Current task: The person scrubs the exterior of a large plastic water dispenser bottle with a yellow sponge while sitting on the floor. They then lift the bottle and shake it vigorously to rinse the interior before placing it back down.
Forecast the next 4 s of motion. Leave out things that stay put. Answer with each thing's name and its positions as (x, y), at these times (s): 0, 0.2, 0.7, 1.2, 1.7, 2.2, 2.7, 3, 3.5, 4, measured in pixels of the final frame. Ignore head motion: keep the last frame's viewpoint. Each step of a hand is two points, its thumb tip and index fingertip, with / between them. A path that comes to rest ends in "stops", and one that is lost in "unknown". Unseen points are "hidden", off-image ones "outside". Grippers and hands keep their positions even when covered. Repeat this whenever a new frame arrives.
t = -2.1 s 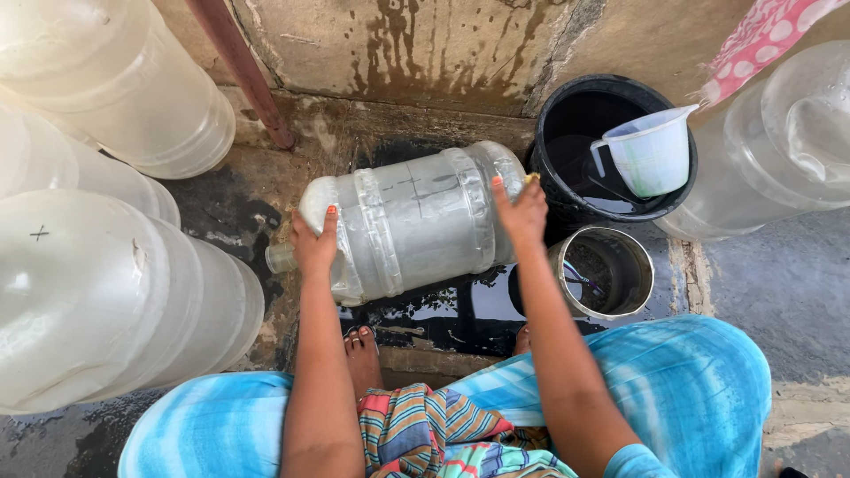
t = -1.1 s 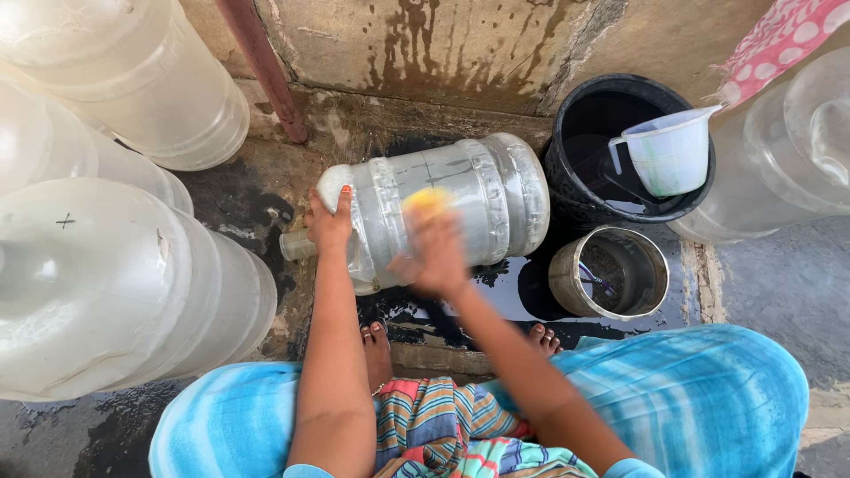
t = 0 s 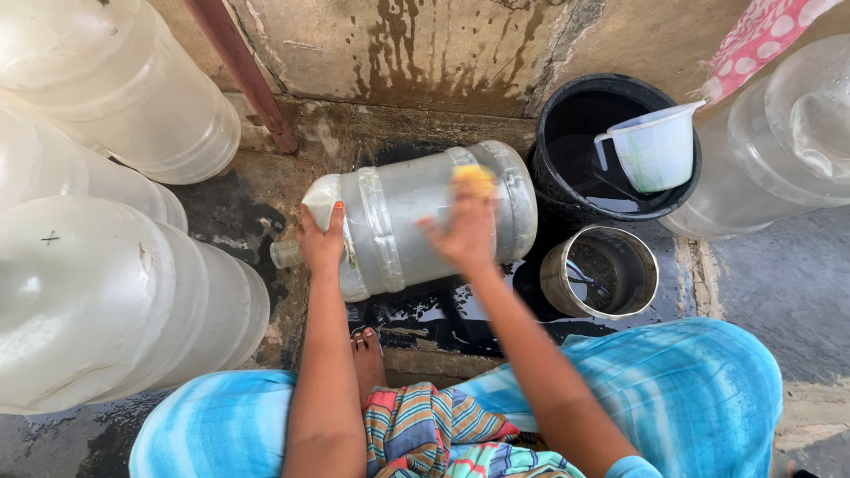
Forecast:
yellow sponge: (473, 181) (358, 222) (476, 181) (511, 195) (429, 236) (533, 196) (355, 240) (500, 181) (360, 195) (384, 201)
left hand: (343, 209)/(299, 207) (342, 207)/(303, 202) (343, 200)/(304, 199) (340, 197)/(308, 193) (334, 197)/(307, 190) (333, 219)/(294, 216) (335, 212)/(297, 204) (336, 213)/(299, 204) (325, 215)/(306, 201) (325, 210)/(309, 199)
right hand: (421, 221)/(460, 184) (337, 278)/(354, 220) (419, 213)/(459, 176) (465, 225)/(497, 191) (415, 285)/(420, 243) (521, 193)/(537, 192) (346, 300)/(349, 246) (457, 204)/(488, 168) (351, 236)/(353, 199) (383, 233)/(393, 202)

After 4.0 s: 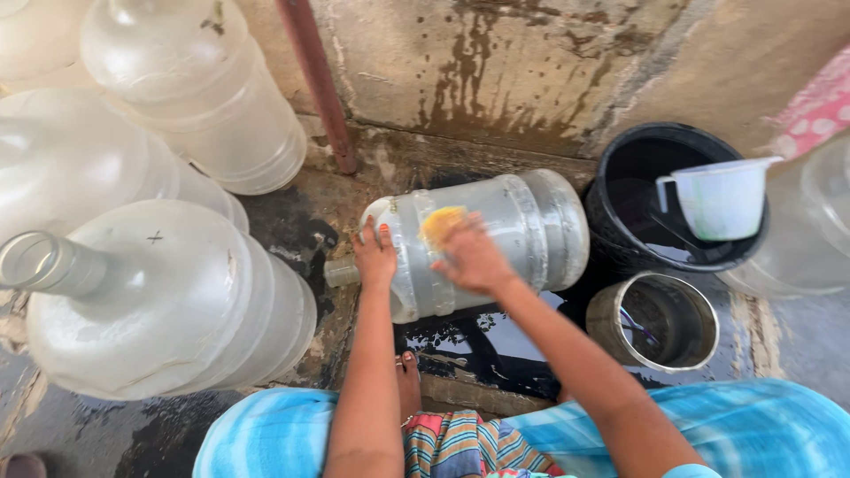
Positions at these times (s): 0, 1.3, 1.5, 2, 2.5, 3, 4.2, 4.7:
large clear plastic water bottle: (470, 246) (466, 255) (466, 260) (463, 260) (466, 261) (466, 259) (465, 241) (466, 262)
yellow sponge: (444, 226) (581, 220) (570, 210) (503, 207) (430, 255) (459, 252) (594, 235) (555, 215)
left hand: (383, 229)/(367, 217) (392, 236)/(351, 228) (390, 234)/(353, 227) (387, 231)/(353, 226) (390, 230)/(356, 223) (389, 229)/(355, 222) (378, 228)/(351, 220) (393, 235)/(378, 224)
right hand: (440, 257)/(451, 227) (551, 220)/(580, 226) (521, 222)/(566, 203) (468, 240)/(489, 213) (422, 302)/(427, 257) (446, 287)/(452, 254) (558, 234)/(587, 232) (505, 233)/(541, 214)

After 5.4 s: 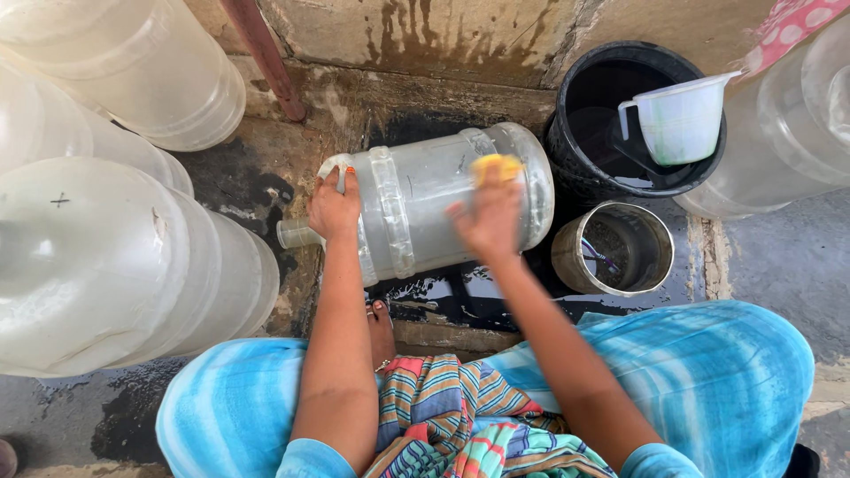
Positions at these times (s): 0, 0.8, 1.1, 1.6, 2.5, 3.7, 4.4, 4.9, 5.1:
large clear plastic water bottle: (429, 203) (428, 205) (429, 202) (430, 201) (428, 205) (361, 196) (407, 151) (393, 124) (406, 190)
yellow sponge: (497, 169) (556, 174) (537, 152) (489, 157) (561, 175) hidden (481, 251) stops
left hand: (351, 172)/(335, 165) (338, 195)/(314, 194) (346, 180)/(306, 178) (345, 177)/(308, 172) (289, 208)/(295, 237) (231, 389)/(87, 343) (238, 132)/(172, 69) (214, 133)/(174, 95) (178, 105)/(146, 74)
right hand: (447, 207)/(483, 167) (522, 171)/(551, 180) (481, 173)/(525, 148) (448, 193)/(481, 157) (533, 177)/(552, 175) (648, 149)/(610, 108) (583, 174)/(569, 158) (628, 157)/(612, 140) (559, 173)/(543, 174)

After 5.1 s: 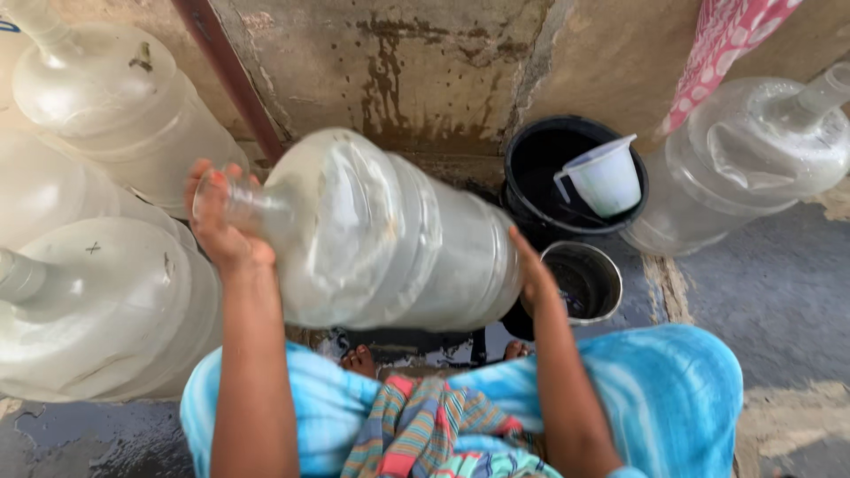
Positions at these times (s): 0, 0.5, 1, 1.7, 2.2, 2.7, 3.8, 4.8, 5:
large clear plastic water bottle: (385, 239) (482, 125) (462, 226) (488, 118) (462, 194) (479, 114) (468, 137) (473, 124) (446, 221)
left hand: (214, 180)/(193, 162) (199, 179)/(220, 162) (278, 182)/(284, 212) (220, 156)/(233, 168) (278, 193)/(277, 197) (227, 166)/(235, 170) (215, 164)/(243, 179) (209, 169)/(218, 186) (264, 193)/(268, 206)
right hand: (514, 221)/(506, 225) (800, 143)/(748, 72) (610, 166)/(612, 183) (725, 155)/(692, 113) (621, 170)/(633, 154) (735, 161)/(702, 120) (701, 150)/(669, 120) (685, 156)/(648, 126) (586, 169)/(591, 177)

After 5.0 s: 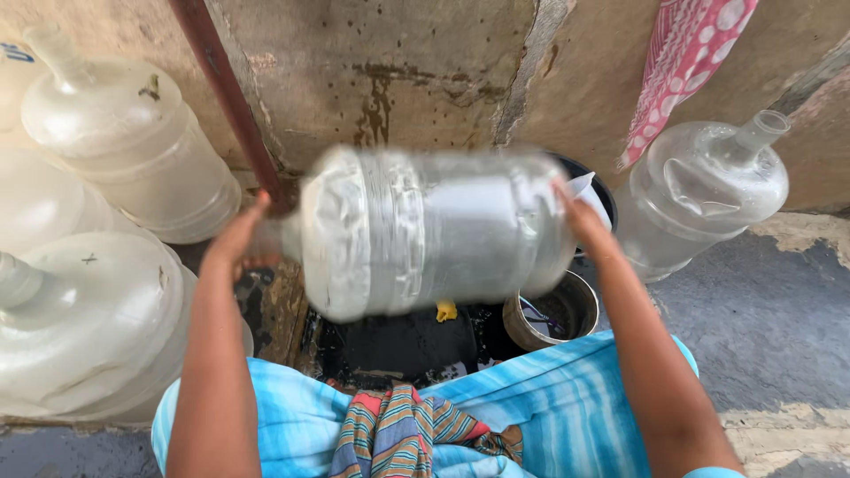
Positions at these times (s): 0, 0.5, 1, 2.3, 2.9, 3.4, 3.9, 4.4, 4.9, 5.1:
large clear plastic water bottle: (433, 231) (464, 121) (434, 218) (440, 237) (450, 139) (427, 213) (468, 137) (425, 236) (486, 143) (439, 154)
left hand: (262, 201)/(264, 214) (209, 176)/(206, 163) (253, 192)/(267, 212) (273, 216)/(264, 236) (195, 164)/(202, 176) (255, 204)/(250, 205) (200, 172)/(196, 173) (257, 202)/(243, 223) (194, 173)/(197, 176) (227, 186)/(231, 199)
right hand: (561, 184)/(566, 194) (685, 181)/(654, 147) (593, 172)/(578, 171) (554, 188)/(567, 197) (653, 174)/(624, 146) (563, 180)/(566, 185) (660, 161)/(632, 124) (547, 191)/(560, 202) (651, 164)/(635, 134) (641, 165)/(627, 140)

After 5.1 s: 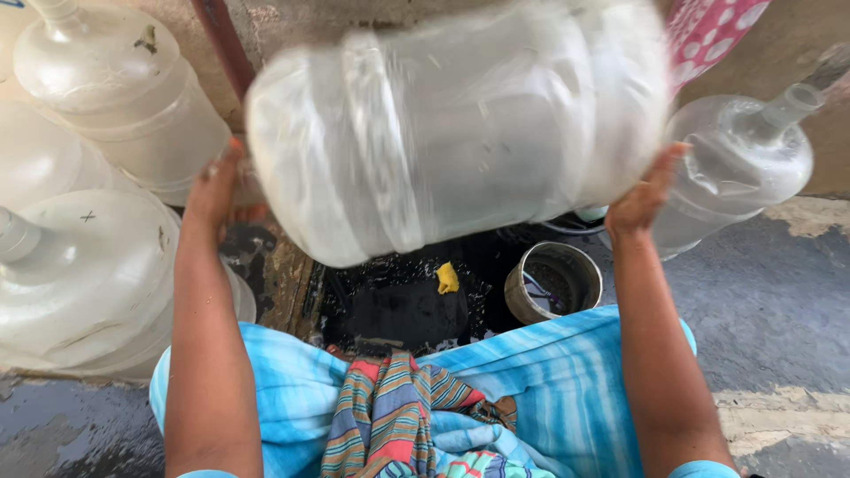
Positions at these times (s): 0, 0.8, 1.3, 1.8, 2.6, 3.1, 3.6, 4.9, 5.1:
large clear plastic water bottle: (454, 126) (509, 109) (442, 235) (523, 119) (462, 101) (446, 124) (447, 154) (501, 123) (472, 117)
left hand: (232, 147)/(235, 162) (217, 130)/(214, 126) (277, 172)/(269, 217) (203, 144)/(204, 140) (217, 134)/(209, 128) (203, 136)/(220, 137) (245, 158)/(245, 158) (223, 136)/(227, 137) (222, 135)/(238, 150)
right hand: (665, 150)/(652, 124) (686, 158)/(683, 124) (565, 175)/(581, 196) (679, 161)/(678, 129) (671, 171)/(669, 139) (669, 174)/(648, 143) (598, 167)/(616, 154) (664, 168)/(661, 141) (685, 172)/(670, 138)

